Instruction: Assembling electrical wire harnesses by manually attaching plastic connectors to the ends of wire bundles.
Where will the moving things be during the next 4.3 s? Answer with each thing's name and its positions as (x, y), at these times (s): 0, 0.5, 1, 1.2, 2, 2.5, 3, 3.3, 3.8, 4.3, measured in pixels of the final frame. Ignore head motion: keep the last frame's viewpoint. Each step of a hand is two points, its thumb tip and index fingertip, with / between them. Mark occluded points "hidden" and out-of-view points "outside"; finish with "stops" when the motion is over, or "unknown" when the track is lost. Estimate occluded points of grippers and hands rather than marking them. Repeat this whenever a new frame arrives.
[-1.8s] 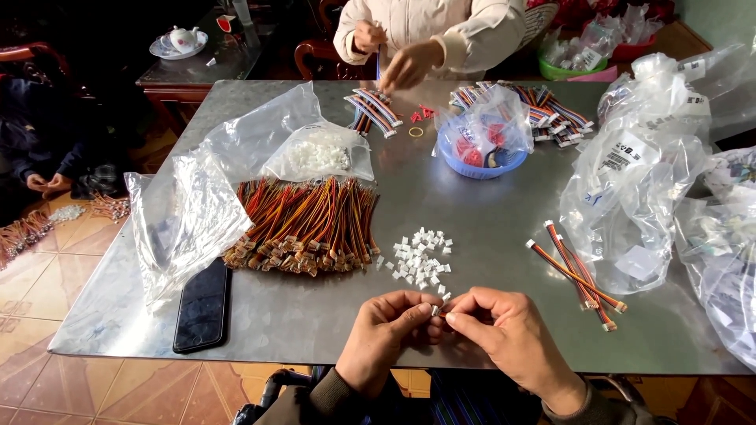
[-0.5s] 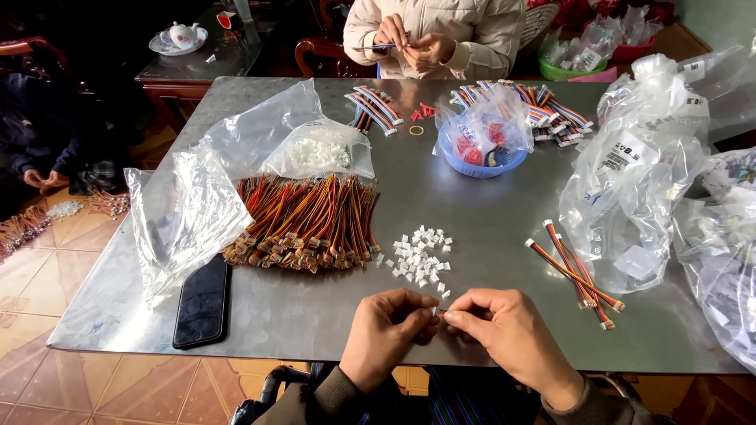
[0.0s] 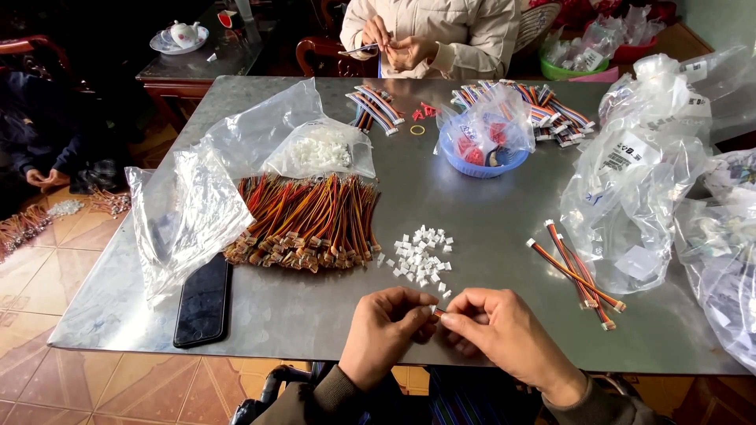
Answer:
red, orange and black wire bundle: (444, 315) (443, 315) (443, 316) (441, 314) (442, 315) (465, 341) (445, 319) (534, 287) (552, 271) (558, 275)
small white plastic connector: (432, 309) (432, 309) (434, 312) (431, 307) (433, 307) (432, 300) (428, 303) (508, 244) (524, 237) (525, 236)
left hand: (430, 306)/(437, 305) (431, 307)/(438, 308) (430, 310)/(439, 310) (426, 304)/(434, 305) (430, 305)/(435, 308) (436, 304)/(438, 300) (431, 305)/(429, 306) (380, 260)/(388, 245) (329, 236)/(325, 247) (428, 321)/(429, 318)
right hand: (440, 318)/(445, 330) (443, 315)/(442, 330) (443, 315)/(446, 329) (437, 314)/(439, 331) (440, 313)/(445, 325) (443, 310)/(442, 327) (438, 321)/(443, 333) (516, 266)/(513, 264) (514, 272)/(517, 261) (437, 313)/(431, 308)

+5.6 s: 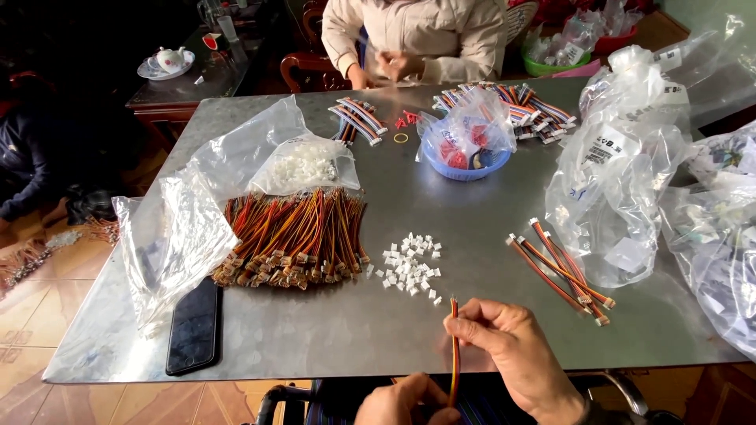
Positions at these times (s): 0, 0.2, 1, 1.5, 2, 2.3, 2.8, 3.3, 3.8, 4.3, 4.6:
red, orange and black wire bundle: (455, 352) (450, 372) (481, 399) (507, 342) (494, 333) (449, 326) (441, 327) stops
small white plastic connector: hidden hidden hidden hidden (431, 306) (426, 319) (428, 322) stops
left hand: (458, 417)/(442, 413) (440, 340)/(432, 328) (445, 342)/(440, 350) (455, 315)/(443, 300) (432, 311)/(435, 307) (427, 318)/(428, 316) (426, 321)/(436, 314) (429, 325)/(438, 318) stops
right hand: (447, 323)/(452, 339) (431, 345)/(452, 362) (444, 361)/(465, 375) (475, 312)/(482, 333) (470, 319)/(478, 337) (449, 324)/(449, 340) (445, 328)/(445, 343) (449, 331)/(457, 350) (446, 329)/(452, 349) (442, 331)/(447, 348) (445, 329)/(445, 343)

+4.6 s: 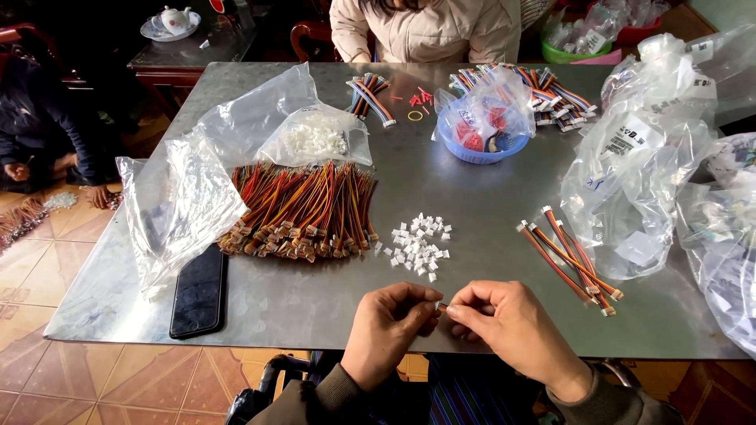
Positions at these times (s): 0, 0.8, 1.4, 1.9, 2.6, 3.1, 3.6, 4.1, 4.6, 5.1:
red, orange and black wire bundle: (449, 311) (443, 309) (444, 302) (540, 238) (545, 261) stops
red, orange and black wire bundle: hidden hidden hidden hidden (437, 280) (448, 270) (459, 286) (461, 327) (459, 371) (455, 321)
small white plastic connector: (438, 305) (435, 303) (492, 252) (535, 214) stops
left hand: (432, 302)/(441, 301) (432, 296)/(432, 309) (411, 281)/(410, 284) (298, 209)/(299, 228) (424, 311)/(429, 316) (438, 315)/(439, 327) (453, 339)/(446, 353) (452, 388)/(445, 394) (441, 312)/(434, 321) (442, 311)/(433, 317)
right hand: (448, 310)/(448, 323) (441, 306)/(445, 324) (450, 316)/(449, 323) (528, 269)/(527, 254) (441, 299)/(433, 299) (435, 312)/(429, 309) (450, 304)/(448, 309) (457, 300)/(462, 314) (436, 335)/(462, 352) (445, 319)/(447, 337)

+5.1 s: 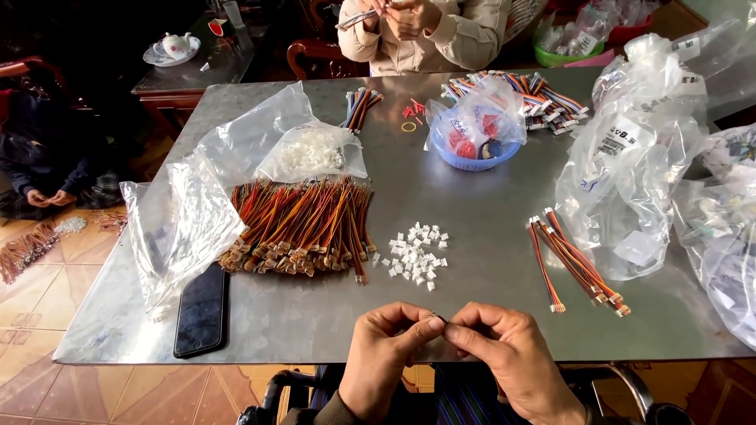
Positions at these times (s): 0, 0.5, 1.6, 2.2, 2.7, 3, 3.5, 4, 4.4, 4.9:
red, orange and black wire bundle: (455, 331) (473, 372) (497, 331) (462, 315) (444, 314) (443, 314) (445, 315) (441, 316) (441, 318) (436, 312)
small white plastic connector: hidden hidden hidden (429, 305) (430, 306) (432, 307) (434, 311) (433, 310) (435, 312) (451, 286)
left hand: (442, 321)/(433, 327) (442, 321)/(435, 334) (434, 286)/(429, 288) (431, 306)/(429, 309) (425, 300)/(431, 302) (429, 303)/(436, 307) (429, 310)/(440, 305) (431, 310)/(439, 305) (429, 310)/(439, 305) (429, 299)/(433, 311)
right hand: (445, 329)/(448, 346) (444, 337)/(443, 349) (470, 308)/(471, 320) (462, 309)/(459, 326) (446, 313)/(442, 326) (445, 316)/(445, 328) (448, 316)/(454, 334) (444, 314)/(444, 331) (443, 316)/(442, 332) (437, 311)/(439, 329)

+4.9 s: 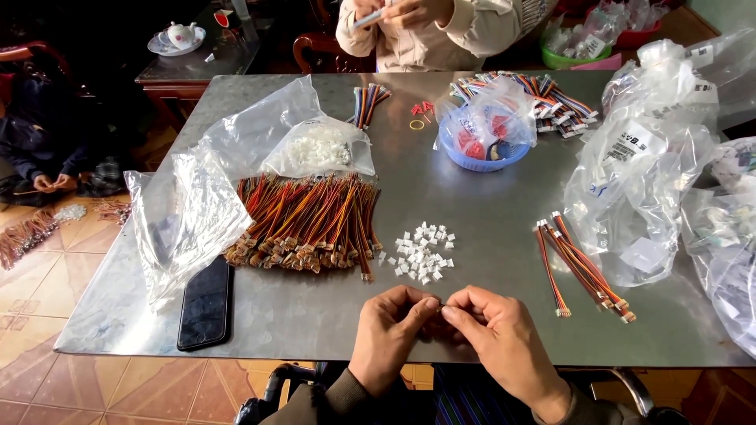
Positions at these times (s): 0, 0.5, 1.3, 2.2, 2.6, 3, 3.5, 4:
red, orange and black wire bundle: (446, 312) (512, 304) (541, 245) (543, 272) stops
red, orange and black wire bundle: hidden hidden (340, 246) (459, 277) (453, 281) (476, 331) (468, 375) (503, 341)
small white plastic connector: (458, 286) (473, 264) (535, 229) stops
left hand: (435, 298)/(439, 311) (400, 276)/(387, 263) (344, 265)/(340, 299) (438, 328)/(436, 340) (445, 328)/(443, 344) (462, 384)/(458, 394) (457, 338)/(445, 348) (448, 309)/(439, 293)
right hand: (443, 311)/(445, 328) (498, 288)/(492, 298) (523, 268)/(527, 254) (445, 300)/(451, 316) (439, 320)/(449, 331) (475, 293)/(481, 305) (446, 348)/(479, 358) (467, 314)/(478, 330)

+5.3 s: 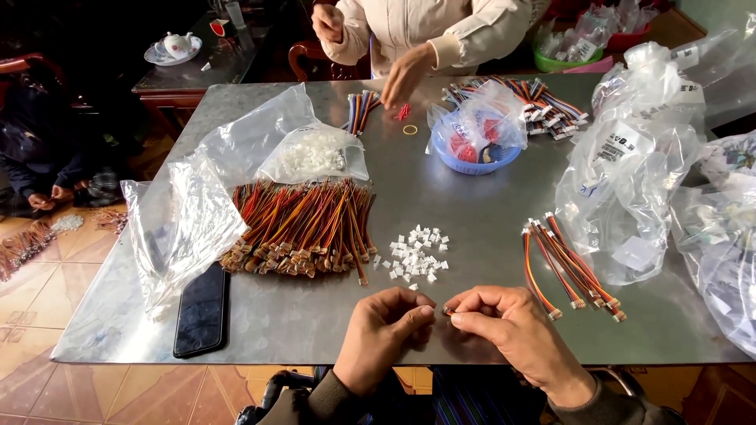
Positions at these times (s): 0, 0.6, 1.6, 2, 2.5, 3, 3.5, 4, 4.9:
red, orange and black wire bundle: (454, 315) (445, 319) (449, 321) (446, 320) (446, 323) (443, 320) (528, 267) (529, 262) (543, 260)
red, orange and black wire bundle: (357, 248) (357, 248) (357, 248) (357, 248) (357, 248) (357, 248) (357, 248) (349, 244) (455, 272)
small white plastic connector: (431, 308) (435, 313) (438, 318) (436, 316) (438, 318) (435, 315) (505, 223) (484, 252) (526, 220)
left hand: (432, 309)/(429, 314) (431, 312)/(439, 311) (434, 314)/(440, 315) (433, 312)/(440, 313) (432, 315)/(441, 316) (430, 315)/(437, 315) (376, 282)/(371, 256) (346, 269)/(349, 264) (439, 327)/(437, 335)
right hand: (454, 317)/(461, 334) (444, 322)/(448, 337) (447, 322)/(458, 341) (442, 322)/(444, 338) (446, 323)/(447, 339) (438, 320)/(445, 338) (521, 261)/(516, 265) (515, 273)/(514, 264) (442, 306)/(446, 308)

